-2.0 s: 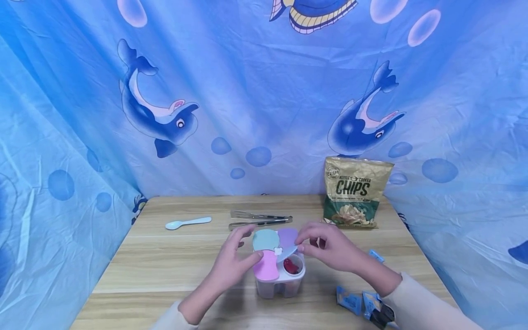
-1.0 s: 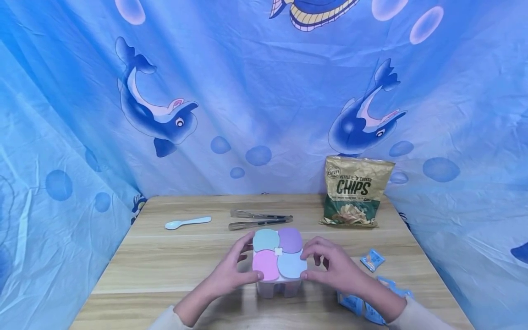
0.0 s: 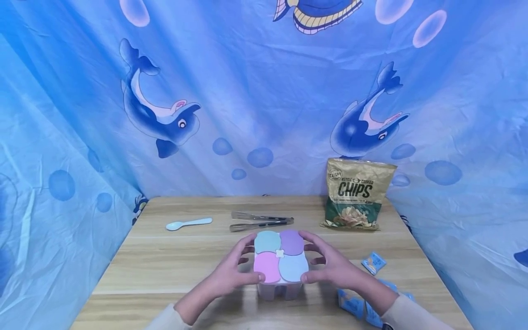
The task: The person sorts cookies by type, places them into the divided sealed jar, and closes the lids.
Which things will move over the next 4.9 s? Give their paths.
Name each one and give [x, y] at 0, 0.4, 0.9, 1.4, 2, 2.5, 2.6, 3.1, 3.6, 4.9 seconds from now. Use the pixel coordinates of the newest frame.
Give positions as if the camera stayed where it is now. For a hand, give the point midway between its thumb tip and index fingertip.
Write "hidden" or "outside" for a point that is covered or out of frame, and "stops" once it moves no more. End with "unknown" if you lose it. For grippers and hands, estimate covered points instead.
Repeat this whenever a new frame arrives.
left hand: [254, 256] [252, 246] [248, 237] [246, 241] [237, 253] [239, 268] [240, 270] [237, 258] [242, 236] [239, 269]
right hand: [296, 253] [302, 254] [310, 283] [306, 289] [305, 263] [301, 247] [300, 245] [303, 249] [309, 284] [312, 248]

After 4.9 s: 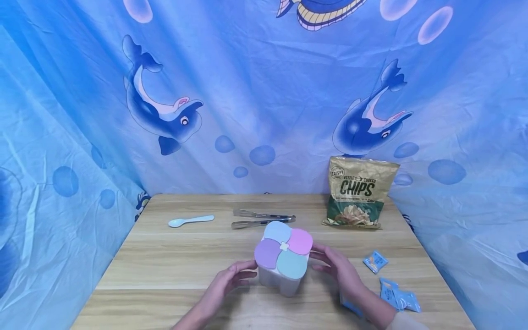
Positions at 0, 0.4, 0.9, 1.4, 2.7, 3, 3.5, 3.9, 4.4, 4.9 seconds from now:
left hand: [241, 267] [244, 277] [243, 262] [253, 245] [261, 247] stops
right hand: [314, 246] [309, 238] [309, 243] [303, 264] [301, 265] [301, 266] [302, 262] [301, 255] [295, 242] [292, 237]

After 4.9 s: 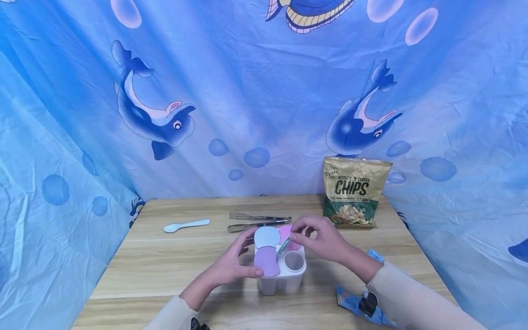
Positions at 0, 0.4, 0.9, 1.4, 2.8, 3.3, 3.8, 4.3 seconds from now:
left hand: [255, 251] [263, 244] [274, 256] stops
right hand: [287, 238] [288, 238] [287, 237] [287, 238] [365, 245] [369, 253] stops

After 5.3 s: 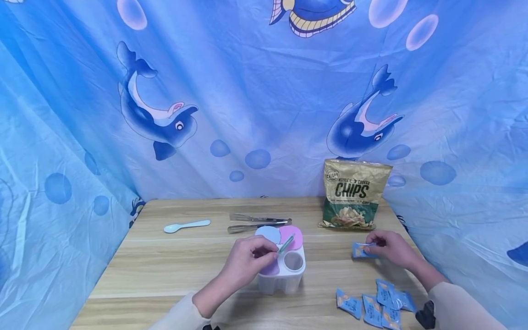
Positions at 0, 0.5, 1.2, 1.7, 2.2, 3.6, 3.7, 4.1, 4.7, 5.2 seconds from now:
small blue cookie packet: [364, 250] [333, 237] [299, 249] [294, 258] [293, 259] hidden hidden hidden hidden hidden
right hand: [363, 249] [332, 234] [302, 247] [292, 256] [288, 258] [306, 255] [313, 256] [333, 276] [337, 291] [336, 296]

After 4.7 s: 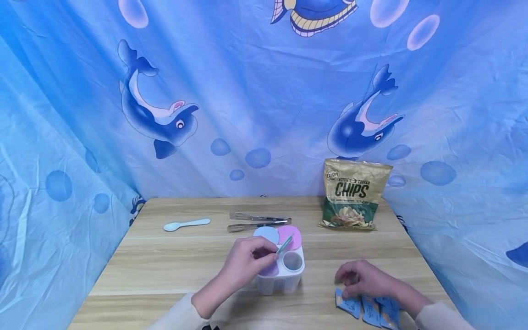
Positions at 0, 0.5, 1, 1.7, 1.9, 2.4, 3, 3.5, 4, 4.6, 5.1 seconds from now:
small blue cookie packet: [348, 303] [347, 301] [347, 299] [335, 270] [329, 259] [305, 247] [294, 257] [291, 261] hidden hidden hidden
right hand: [336, 290] [335, 295] [337, 293] [330, 266] [326, 254] [312, 244] [299, 253] [292, 260] [286, 264] [312, 256] [355, 265]

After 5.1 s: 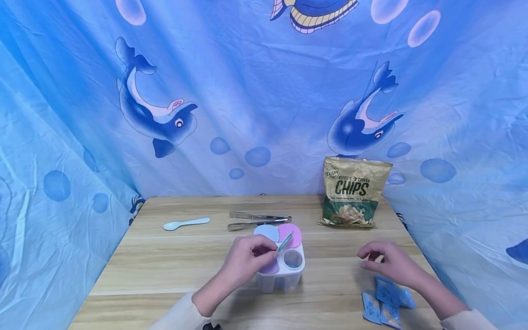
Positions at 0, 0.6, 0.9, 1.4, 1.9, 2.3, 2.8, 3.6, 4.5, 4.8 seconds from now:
small blue cookie packet: [386, 291] [386, 291] [386, 291] [382, 286] [374, 278] [370, 274] [347, 251] [297, 253] [292, 258] hidden
right hand: [356, 263] [379, 279] [379, 284] [375, 281] [370, 272] [368, 267] [346, 246] [302, 247] [289, 258] [283, 266]

